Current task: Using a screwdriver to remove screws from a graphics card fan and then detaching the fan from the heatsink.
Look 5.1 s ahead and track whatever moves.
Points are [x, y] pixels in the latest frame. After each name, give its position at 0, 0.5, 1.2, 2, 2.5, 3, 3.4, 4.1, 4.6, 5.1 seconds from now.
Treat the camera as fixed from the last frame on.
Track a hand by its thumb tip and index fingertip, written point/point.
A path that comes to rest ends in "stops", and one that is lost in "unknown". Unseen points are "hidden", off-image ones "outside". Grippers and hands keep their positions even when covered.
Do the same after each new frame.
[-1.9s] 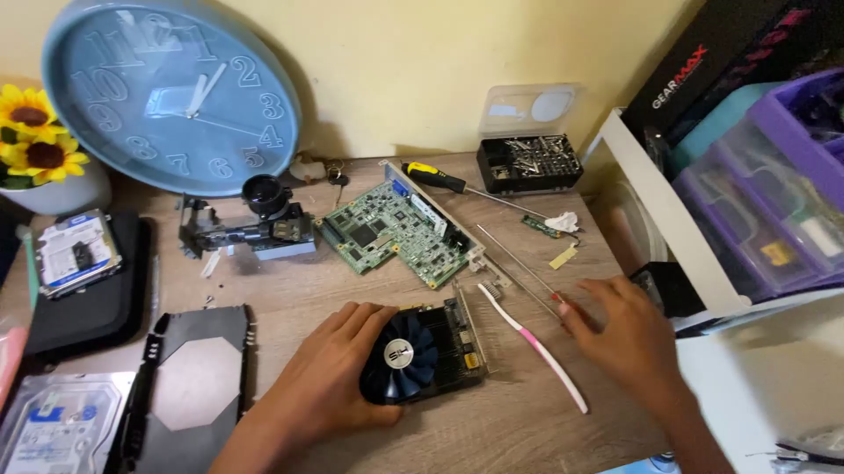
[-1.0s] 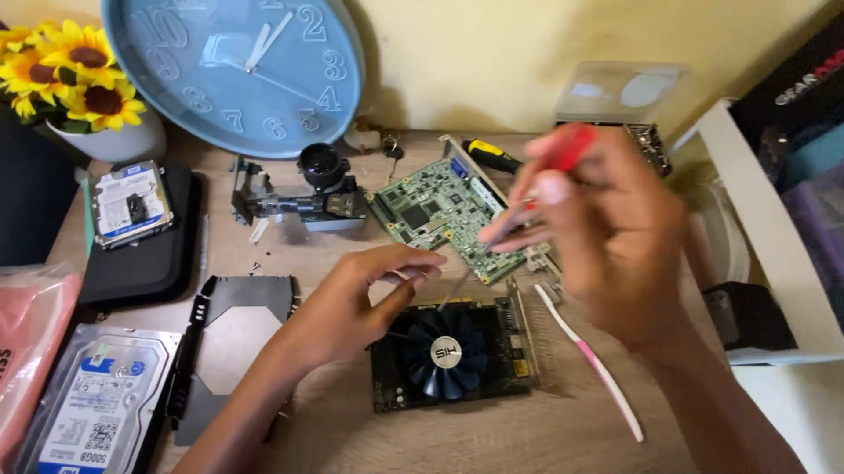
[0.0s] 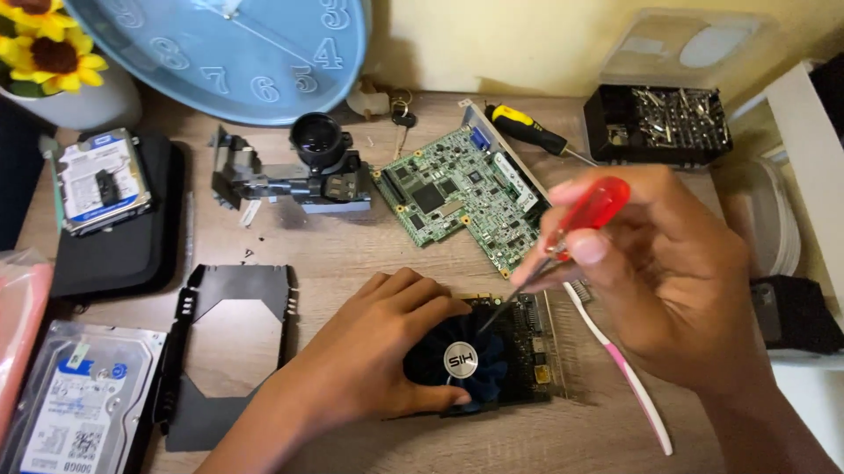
red-handled screwdriver: [557, 250] [537, 252] [516, 284] [516, 286] [512, 298] [505, 312] hidden hidden hidden hidden
left hand: [469, 404]/[471, 313] [475, 407]/[458, 318] [464, 409]/[466, 312] [460, 410]/[467, 311] [461, 409]/[470, 312] [455, 410]/[464, 311] [420, 359]/[436, 275] [507, 338]/[481, 314] [548, 319]/[489, 326] [532, 304]/[440, 334]
right hand: [574, 244]/[555, 207] [549, 260]/[531, 218] [526, 303]/[510, 252] [520, 297]/[521, 249] [509, 319]/[502, 272] [492, 334]/[490, 294] [523, 353]/[502, 316] [496, 350]/[522, 343] [490, 365]/[517, 358] [471, 348]/[541, 360]

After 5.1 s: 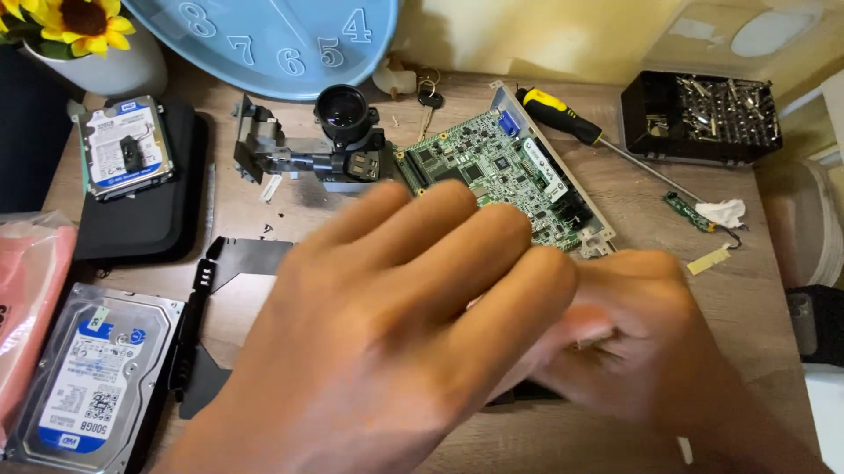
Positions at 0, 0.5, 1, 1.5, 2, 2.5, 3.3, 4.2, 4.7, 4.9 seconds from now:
red-handled screwdriver: hidden [554, 298] [552, 308] [589, 302] [541, 274] [554, 266] [651, 189] [673, 162] [525, 283] [517, 306]
left hand: [580, 278]/[473, 307] [646, 316]/[487, 322] [679, 348]/[519, 301] [577, 316]/[595, 313] [644, 320]/[580, 232] [646, 337]/[583, 231] [460, 298]/[457, 293] [444, 247]/[475, 224] [434, 402]/[451, 322] [436, 383]/[444, 335]
right hand: [498, 329]/[572, 348] [542, 333]/[544, 336] [532, 331]/[571, 345] [553, 324]/[591, 339] [503, 325]/[518, 335] [523, 327]/[486, 272] [569, 250]/[532, 233] [592, 225]/[569, 190] [496, 336]/[467, 326] [492, 352]/[459, 338]

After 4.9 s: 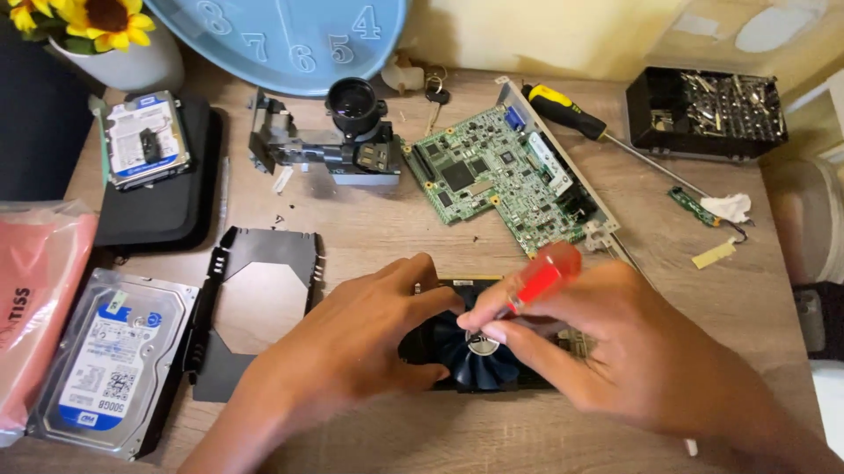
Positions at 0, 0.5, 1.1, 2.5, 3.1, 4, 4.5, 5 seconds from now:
red-handled screwdriver: [521, 292] [518, 295] [524, 292] [554, 367] [539, 347] [516, 314] [532, 297] [687, 188]
left hand: [441, 373]/[449, 326] [436, 372]/[460, 317] [436, 373]/[460, 317] [528, 347]/[508, 307] [522, 348]/[470, 317] [611, 345]/[489, 301] [530, 373]/[428, 275] [480, 314]/[486, 268]
right hand: [497, 337]/[464, 323] [490, 336]/[461, 327] [494, 334]/[463, 324] [532, 355]/[558, 395] [581, 360]/[582, 391] [483, 343]/[551, 361] [508, 353]/[485, 312] [597, 207]/[597, 192]

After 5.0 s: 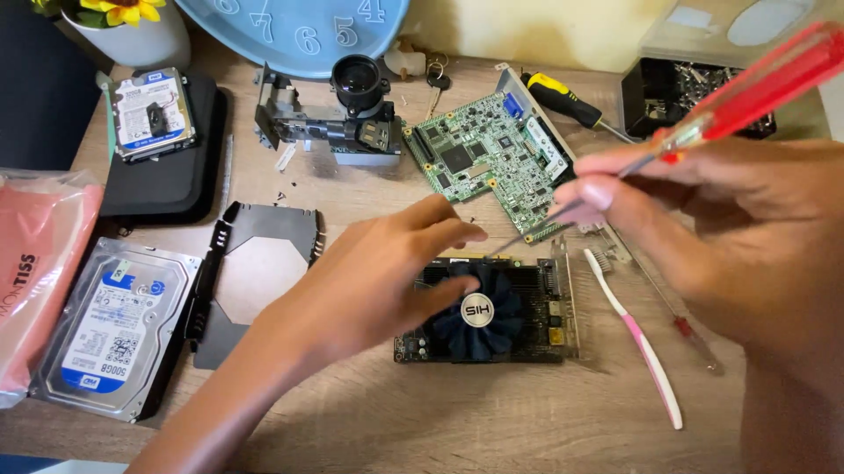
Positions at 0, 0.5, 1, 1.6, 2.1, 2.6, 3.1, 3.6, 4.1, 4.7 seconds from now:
red-handled screwdriver: [666, 150] [591, 117] [607, 106] [647, 216] [688, 247] [684, 280] [675, 309] [608, 300] [609, 315] [610, 307]
left hand: [473, 284]/[480, 241] [471, 215]/[470, 231] [466, 214]/[476, 217] [476, 397]/[495, 263] [453, 335]/[495, 272] [445, 327]/[493, 285] [445, 328]/[491, 286] [482, 307]/[509, 245] [608, 290]/[589, 268] [677, 242]/[561, 271]
right hand: [584, 171]/[584, 157] [548, 159]/[546, 135] [557, 140]/[558, 128] [590, 258]/[589, 202] [637, 270]/[640, 233] [632, 295]/[639, 257] [606, 307]/[572, 310] [556, 315]/[540, 299] [564, 338]/[601, 350] [579, 285]/[634, 330]

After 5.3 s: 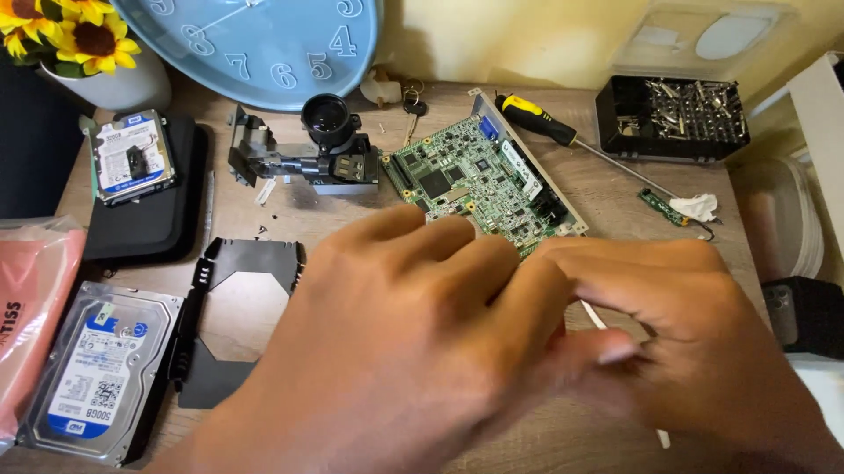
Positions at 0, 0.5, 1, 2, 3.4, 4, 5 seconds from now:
red-handled screwdriver: [557, 337] hidden hidden [556, 342] [564, 290] [572, 286] [560, 323]
left hand: [633, 341]/[526, 306] [621, 340]/[520, 326] [621, 342]/[538, 338] [570, 464]/[477, 306] [453, 395]/[483, 296] [461, 379]/[475, 344] [477, 399]/[470, 327]
right hand: [548, 354]/[574, 345] [552, 346]/[597, 357] [517, 369]/[589, 357] [528, 379]/[486, 333] [546, 321]/[495, 289] [549, 315]/[506, 292] [546, 347]/[501, 340]

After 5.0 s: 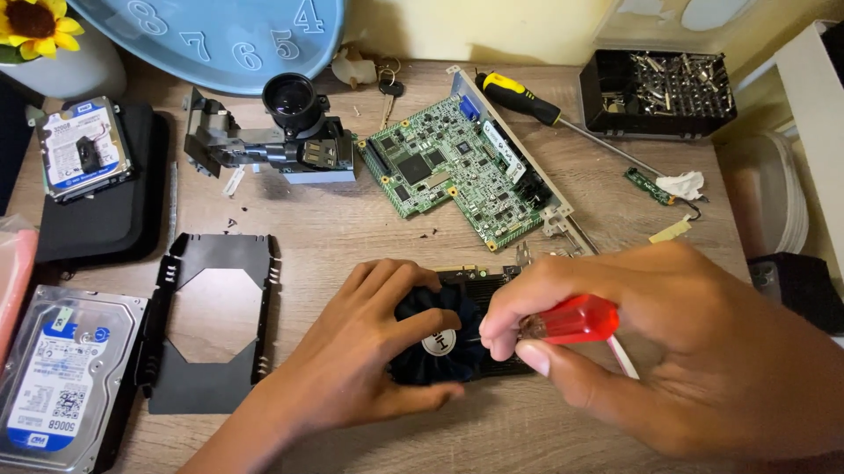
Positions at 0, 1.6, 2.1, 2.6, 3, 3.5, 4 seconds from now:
red-handled screwdriver: [551, 324] [551, 329] [545, 341] [538, 354] [531, 365] [529, 363] [526, 360]
left hand: [467, 399]/[458, 323] [460, 390]/[457, 301] [462, 394]/[455, 304] [463, 396]/[457, 306] [462, 390]/[458, 299] [554, 427]/[477, 348] outside/[514, 317]

